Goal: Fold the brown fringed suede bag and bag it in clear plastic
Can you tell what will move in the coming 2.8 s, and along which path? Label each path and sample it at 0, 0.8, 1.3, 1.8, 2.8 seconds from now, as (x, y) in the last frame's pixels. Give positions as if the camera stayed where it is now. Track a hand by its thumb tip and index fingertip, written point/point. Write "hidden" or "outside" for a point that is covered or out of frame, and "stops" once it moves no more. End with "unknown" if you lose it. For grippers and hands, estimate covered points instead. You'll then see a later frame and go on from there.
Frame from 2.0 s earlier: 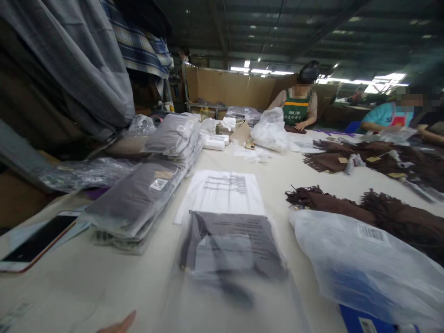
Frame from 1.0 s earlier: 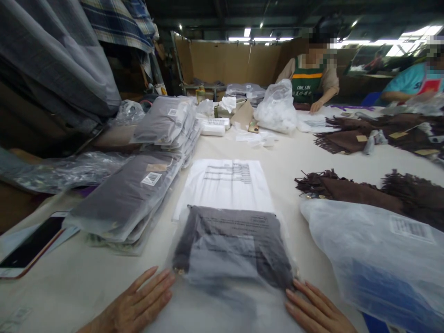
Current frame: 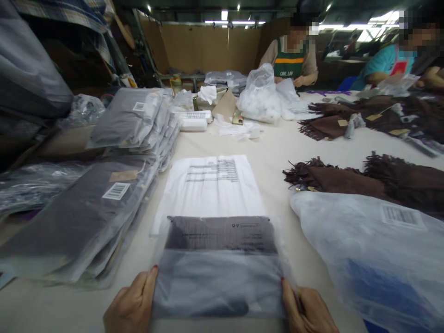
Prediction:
brown bag packed in clear plastic: (219, 266) (214, 248) (203, 238) (204, 232) (218, 247)
left hand: (136, 291)/(155, 270) (232, 285)/(247, 266) (224, 276)/(231, 253) (222, 273)/(231, 253) (232, 284)/(238, 258)
right hand: (284, 287)/(290, 305) (290, 278)/(287, 289) outside outside (288, 321)/(287, 332)

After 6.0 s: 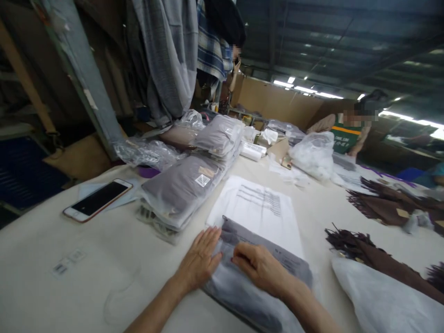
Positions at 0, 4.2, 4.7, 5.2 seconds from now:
brown bag packed in clear plastic: (258, 276) (184, 179) stops
brown fringed suede bag: (375, 259) (383, 272) outside (374, 231)
right hand: (237, 259)/(237, 269) outside/(425, 287) outside unknown

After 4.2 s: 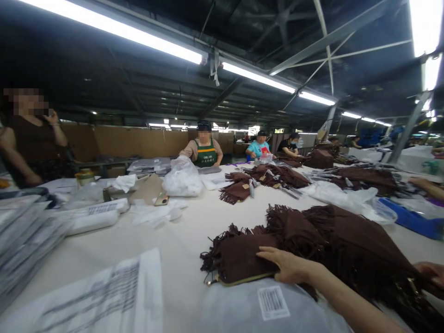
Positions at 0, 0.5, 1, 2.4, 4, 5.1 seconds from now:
brown fringed suede bag: (244, 256) (249, 223) hidden hidden hidden hidden
right hand: (278, 275)/(253, 254) (270, 215)/(259, 216) unknown

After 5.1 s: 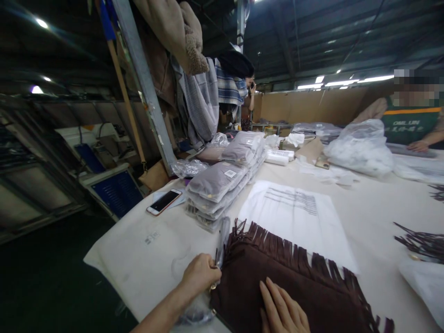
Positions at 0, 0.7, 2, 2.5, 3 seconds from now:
brown fringed suede bag: (284, 287) (283, 287) (278, 276) (276, 276) (278, 281)
left hand: (215, 273)/(214, 273) (214, 270)/(208, 271) (211, 259)/(204, 262) (232, 289)/(236, 279) (225, 248)/(231, 245)

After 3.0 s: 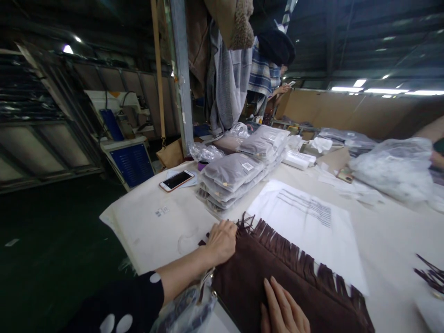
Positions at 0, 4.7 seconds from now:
brown fringed suede bag: (284, 282) (297, 314)
right hand: (267, 301)/(270, 283) outside

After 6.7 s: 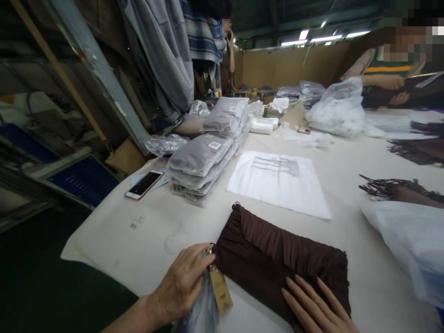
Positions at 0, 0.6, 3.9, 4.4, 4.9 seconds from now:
brown fringed suede bag: (281, 264) (282, 265) hidden hidden (268, 249)
left hand: (197, 274)/(215, 260) (202, 275)/(212, 268) (208, 220)/(205, 226) (188, 252)/(189, 243) (181, 279)/(184, 278)

